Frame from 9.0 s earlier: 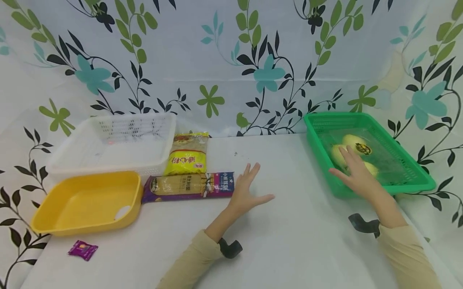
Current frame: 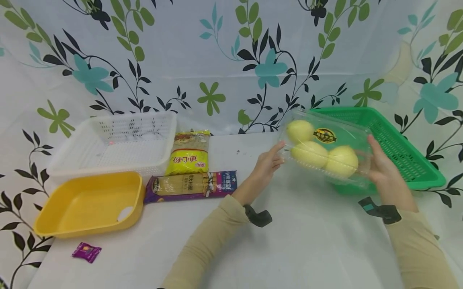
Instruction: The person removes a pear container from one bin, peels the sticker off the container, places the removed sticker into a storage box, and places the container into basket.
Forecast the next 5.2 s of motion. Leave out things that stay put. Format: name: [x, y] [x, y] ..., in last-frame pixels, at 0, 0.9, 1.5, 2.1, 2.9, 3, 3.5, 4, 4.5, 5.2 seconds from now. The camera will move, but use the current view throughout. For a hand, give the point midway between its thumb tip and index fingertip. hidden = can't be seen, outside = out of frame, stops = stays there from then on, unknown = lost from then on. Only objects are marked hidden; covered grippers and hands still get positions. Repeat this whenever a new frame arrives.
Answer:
clear plastic container of pears: [325, 149] [301, 156] [268, 170] [249, 198] [243, 210] [243, 210] [243, 212] [243, 214] stops
black and gold sticker with white back: [325, 136] [301, 146] [267, 163] [248, 189] [239, 200] [239, 201] [240, 203] stops
left hand: [277, 148] [256, 165] [232, 185] [212, 217] [204, 230] [205, 230] [205, 232] [205, 234] [200, 232] [198, 229]
right hand: [363, 141] [332, 140] [299, 153] [278, 172] [269, 183] [269, 184] [270, 187] [269, 188] [278, 175] [241, 193]

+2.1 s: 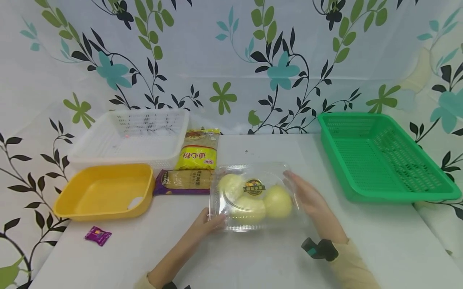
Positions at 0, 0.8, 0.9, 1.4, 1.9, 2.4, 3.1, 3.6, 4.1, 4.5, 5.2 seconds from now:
clear plastic container of pears: [255, 197] [248, 208] [248, 208] [248, 210] stops
black and gold sticker with white back: [254, 187] [245, 198] [245, 198] stops
left hand: [218, 212] [210, 224] [210, 224] [211, 226] [210, 229] [206, 226] stops
right hand: [285, 173] [275, 184] [276, 184] [277, 187] [276, 188] [285, 175] [248, 190] [242, 197] [237, 206] stops

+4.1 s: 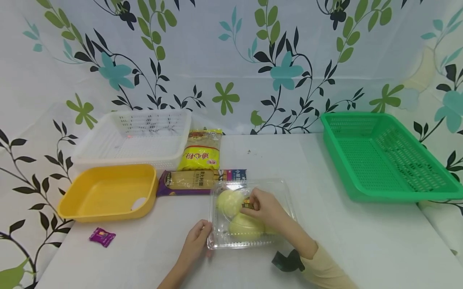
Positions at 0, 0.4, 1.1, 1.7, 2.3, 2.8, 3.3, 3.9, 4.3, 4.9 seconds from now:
black and gold sticker with white back: [249, 204] [249, 203] [248, 202] [248, 203] hidden hidden hidden [253, 199] [256, 200] [258, 201]
right hand: [242, 207] [240, 208] [242, 207] [242, 206] [243, 206] [246, 204] [246, 203] [251, 201] [254, 201] [257, 199]

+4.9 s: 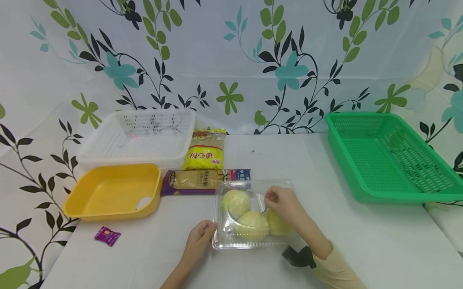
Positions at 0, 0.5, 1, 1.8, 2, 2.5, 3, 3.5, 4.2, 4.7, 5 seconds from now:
black and gold sticker with white back: [263, 201] [265, 201] [266, 202] [268, 201] [269, 201] [272, 200] [274, 199] [276, 197] [275, 191] [261, 181] [248, 169]
left hand: [214, 225] [214, 225] [213, 226] [214, 226] [214, 226] [214, 226] [214, 226] [214, 226] [213, 222] [210, 221] [190, 211]
right hand: [262, 200] [266, 199] [269, 199] [273, 199] [274, 199] [276, 198] [280, 196] [282, 194] [278, 188] [265, 177] [251, 168]

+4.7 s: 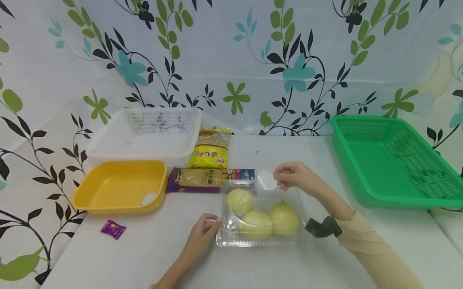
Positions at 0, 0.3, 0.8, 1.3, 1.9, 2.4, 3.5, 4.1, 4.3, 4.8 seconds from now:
black and gold sticker with white back: [266, 181] [254, 169] [234, 160] [215, 154] [187, 147] [153, 151] [142, 176] [147, 178] stops
left hand: [215, 219] [195, 207] [142, 197] [118, 201] [116, 202] [119, 202] stops
right hand: [270, 177] [257, 167] [237, 158] [219, 153] [190, 147] [158, 151] [147, 176] [152, 178] stops

